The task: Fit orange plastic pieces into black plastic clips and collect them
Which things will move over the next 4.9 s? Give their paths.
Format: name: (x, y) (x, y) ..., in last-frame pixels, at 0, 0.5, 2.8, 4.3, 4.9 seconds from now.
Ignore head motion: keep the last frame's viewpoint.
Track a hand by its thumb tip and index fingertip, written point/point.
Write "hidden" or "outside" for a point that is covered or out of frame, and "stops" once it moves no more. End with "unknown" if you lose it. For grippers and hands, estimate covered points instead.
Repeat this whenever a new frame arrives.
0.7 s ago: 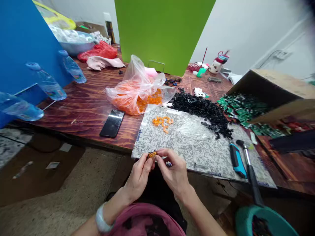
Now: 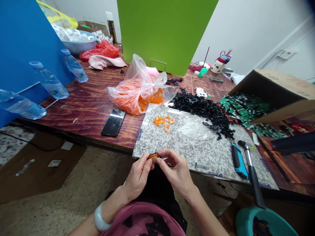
black plastic clip: hidden hidden (221, 132) (164, 153) (164, 155)
left hand: (150, 161)/(154, 167) (153, 167)/(155, 174) unknown
right hand: (158, 160)/(157, 156) (159, 164)/(158, 165) (223, 131)/(220, 133) (165, 162)/(162, 167) (164, 162)/(163, 169)

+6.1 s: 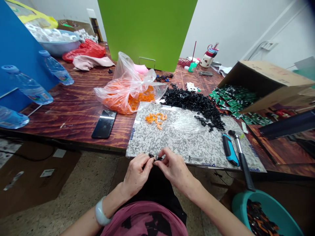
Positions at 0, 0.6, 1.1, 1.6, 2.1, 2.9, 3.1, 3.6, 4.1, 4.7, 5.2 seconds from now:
black plastic clip: (156, 158) (153, 163) (153, 162) (151, 162) (152, 163) (153, 165) (153, 165) (152, 164) (151, 164) (154, 167) (151, 164)
left hand: (153, 159)/(152, 170) (151, 166)/(149, 177) (149, 162)/(150, 170) (151, 165)/(147, 176) (150, 165)/(145, 177) (152, 167)/(149, 180) (152, 166)/(149, 179) (152, 166)/(151, 178) (152, 168)/(150, 180) (155, 174)/(157, 170) (149, 168)/(153, 171)
right hand: (158, 163)/(158, 159) (155, 169)/(155, 167) (154, 170)/(156, 165) (153, 172)/(155, 167) (153, 171)/(156, 169) (154, 172)/(156, 172) (154, 171)/(155, 169) (156, 168)/(156, 168) (155, 166)/(154, 167) (157, 163)/(157, 163) (155, 165)/(155, 165)

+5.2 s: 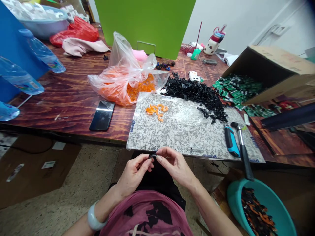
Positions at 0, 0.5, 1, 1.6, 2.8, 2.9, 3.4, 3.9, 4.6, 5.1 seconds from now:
black plastic clip: (153, 157) (151, 155) (148, 148) (146, 147) (152, 146) (152, 145) (153, 146) (152, 148) (152, 151) (150, 153)
orange C-shaped plastic piece: (160, 118) (160, 118) (159, 118) (165, 128) (160, 144) (159, 144) (154, 146) (153, 148) (153, 153) (151, 155)
left hand: (151, 161)/(154, 163) (149, 159)/(152, 165) (145, 151)/(150, 154) (142, 148)/(148, 150) (149, 146)/(154, 150) (150, 146)/(155, 151) (152, 147)/(156, 153) (150, 150)/(156, 156) (150, 157)/(152, 165) (149, 159)/(150, 168)
right hand: (157, 158)/(156, 157) (154, 156)/(154, 162) (158, 123)/(160, 121) (168, 130)/(167, 130) (165, 143)/(160, 142) (164, 144)/(159, 142) (160, 146)/(153, 143) (159, 149)/(152, 144) (156, 156)/(153, 150) (153, 158)/(151, 159)

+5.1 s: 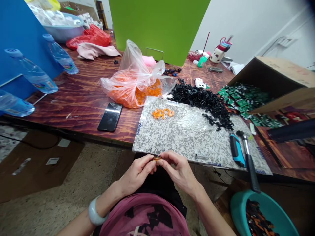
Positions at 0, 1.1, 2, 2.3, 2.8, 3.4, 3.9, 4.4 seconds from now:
black plastic clip: (157, 157) (149, 142) (155, 147) (157, 146) (157, 147) (159, 156) (158, 160) (156, 169)
orange C-shaped plastic piece: (157, 159) (149, 140) (172, 138) (172, 141) stops
left hand: (155, 162)/(156, 171) (147, 140)/(152, 146) (154, 150)/(156, 151) (158, 153)/(160, 149) (159, 155)/(160, 153) (159, 157)/(162, 159) (158, 160)/(162, 158) (156, 170)/(162, 169)
right hand: (160, 161)/(158, 163) (152, 135)/(151, 144) (179, 139)/(174, 139) (177, 142)/(174, 137) (163, 156)/(160, 151) (168, 158)/(162, 154) (166, 159)/(162, 156) (165, 168)/(159, 165)

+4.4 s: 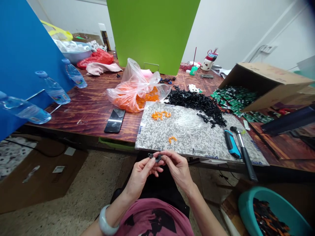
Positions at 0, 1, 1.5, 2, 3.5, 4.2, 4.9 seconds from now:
black plastic clip: (156, 158) (158, 155) (161, 154) (158, 157) (149, 157) (149, 154) (154, 152)
left hand: (156, 158)/(162, 159) (158, 156)/(162, 154) (161, 154)/(165, 154) (156, 155)/(161, 152) (152, 160)/(154, 168) (151, 154)/(154, 155) (154, 157)/(158, 159)
right hand: (164, 157)/(158, 155) (165, 155)/(160, 153) (167, 154)/(163, 152) (165, 156)/(161, 154) (151, 154)/(150, 159) (166, 139)/(162, 138) (156, 145)/(155, 148)

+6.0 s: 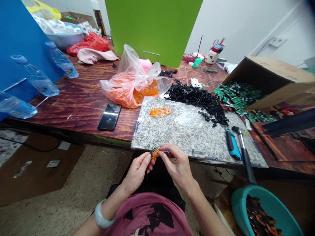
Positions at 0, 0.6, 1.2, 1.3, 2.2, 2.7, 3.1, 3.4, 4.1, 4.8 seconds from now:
black plastic clip: (154, 155) (154, 156) (151, 156) (151, 157) (154, 164) (155, 166) (156, 166) (155, 167) (156, 170) (159, 166)
orange C-shaped plastic piece: (156, 154) (155, 155) (152, 157) (152, 158) (153, 167) (155, 169) (156, 169) (156, 169) (158, 173) (159, 169)
left hand: (153, 155)/(156, 163) (153, 158)/(158, 165) (153, 162)/(155, 168) (152, 162)/(154, 169) (152, 169)/(152, 177) (153, 172)/(153, 181) (153, 170)/(152, 181) (153, 171)/(152, 182) (154, 173)/(154, 181) (153, 173)/(155, 179)
right hand: (161, 153)/(158, 153) (161, 155)/(158, 153) (158, 160)/(156, 159) (158, 161)/(157, 159) (158, 166)/(155, 166) (158, 169)/(156, 171) (158, 172)/(156, 168) (159, 171)/(159, 172) (158, 177)/(157, 172) (161, 170)/(160, 171)

